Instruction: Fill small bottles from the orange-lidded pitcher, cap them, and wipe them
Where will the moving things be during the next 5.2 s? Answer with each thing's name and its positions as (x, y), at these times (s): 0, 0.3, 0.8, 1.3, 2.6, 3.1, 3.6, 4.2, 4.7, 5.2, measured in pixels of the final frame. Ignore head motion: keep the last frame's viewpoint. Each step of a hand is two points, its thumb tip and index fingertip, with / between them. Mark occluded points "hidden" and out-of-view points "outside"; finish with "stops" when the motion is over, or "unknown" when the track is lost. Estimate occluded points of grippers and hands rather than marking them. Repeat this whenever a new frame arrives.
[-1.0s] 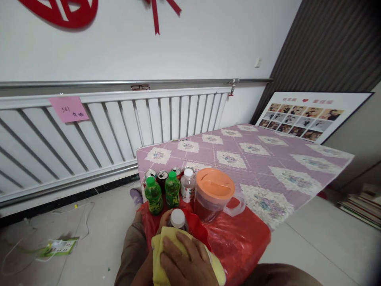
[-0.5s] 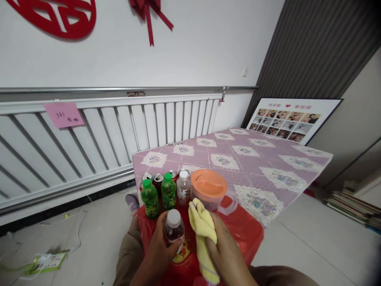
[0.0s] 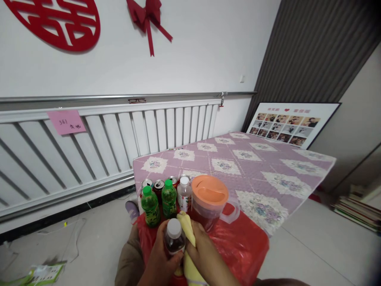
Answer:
yellow cloth: (190, 248) (193, 249) (189, 248) (190, 251) (185, 250) (187, 253) (185, 254) (186, 253) (186, 252) (188, 251)
left hand: (178, 252)/(171, 222) (179, 250)/(171, 221) (178, 246)/(168, 222) (179, 248)/(169, 222) (181, 246)/(166, 221) (173, 252)/(175, 218) (175, 247)/(168, 222) (178, 252)/(168, 222) (176, 247)/(162, 226) (175, 248)/(166, 217)
right hand: (190, 242)/(182, 217) (195, 237)/(192, 219) (190, 237)/(188, 222) (188, 234)/(182, 217) (187, 243)/(186, 219) (189, 239)/(186, 218) (188, 245)/(183, 222) (188, 248)/(182, 223) (189, 254)/(180, 230) (191, 250)/(182, 227)

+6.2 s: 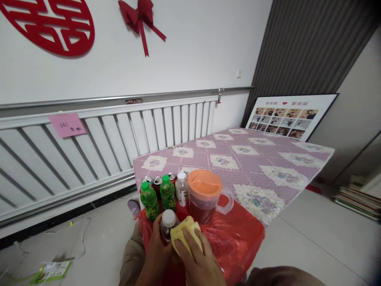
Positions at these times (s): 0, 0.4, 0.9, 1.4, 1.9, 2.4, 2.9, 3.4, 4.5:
small white-capped bottle of dark drink: (168, 229) (169, 226) (170, 230) (170, 233) (170, 236) (170, 237) (168, 233) stops
yellow cloth: (185, 236) (185, 236) (186, 248) (184, 240) (184, 242) (186, 244) (183, 241) (185, 248) (183, 244)
right hand: (189, 258)/(173, 240) (190, 229)/(174, 211) (188, 229)/(177, 212) (190, 238)/(179, 218) (187, 234)/(178, 214) (194, 251)/(179, 230) (189, 245)/(177, 227) (188, 233)/(181, 215) (184, 236)/(180, 216)

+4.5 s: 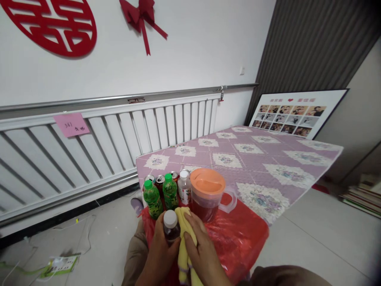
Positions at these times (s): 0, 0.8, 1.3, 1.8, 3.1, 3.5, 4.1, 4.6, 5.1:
yellow cloth: (185, 242) (183, 240) (187, 248) (187, 249) (186, 251) (183, 241) (186, 248) (184, 243) (184, 241)

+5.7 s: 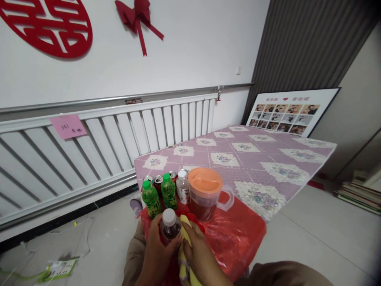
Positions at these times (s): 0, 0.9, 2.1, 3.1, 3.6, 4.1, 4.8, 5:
yellow cloth: (185, 249) (187, 240) (180, 233) (180, 239) (182, 249) (178, 242) (178, 240) (181, 251)
left hand: (176, 232)/(164, 215) (173, 229)/(164, 212) (173, 230)/(165, 211) (173, 229)/(163, 211) (167, 233)/(163, 210) (169, 232)/(162, 214) stops
right hand: (187, 239)/(181, 220) (191, 236)/(184, 217) (185, 251)/(170, 234) (185, 233)/(178, 214) (185, 236)/(177, 218) (183, 233)/(176, 213) (183, 233)/(176, 213) (185, 239)/(177, 219)

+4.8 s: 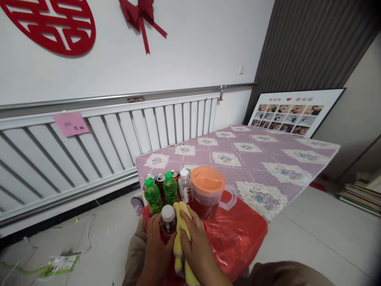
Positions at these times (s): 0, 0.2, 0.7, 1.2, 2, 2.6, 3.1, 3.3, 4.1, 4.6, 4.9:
yellow cloth: (180, 238) (183, 249) (185, 245) (182, 241) (179, 239) (183, 246) (182, 241) (184, 249) (184, 249) (185, 245) (185, 246)
right hand: (185, 231)/(178, 211) (187, 238)/(180, 217) (189, 234)/(180, 216) (185, 232)/(179, 215) (184, 236)/(178, 216) (186, 236)/(180, 219) (186, 236)/(180, 218) (188, 238)/(181, 221) (187, 237)/(180, 219) stops

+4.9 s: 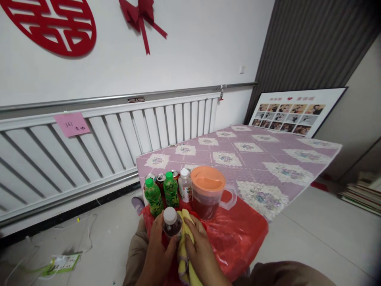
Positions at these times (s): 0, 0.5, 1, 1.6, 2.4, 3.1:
yellow cloth: (185, 245) (185, 238) (186, 244) (184, 235) stops

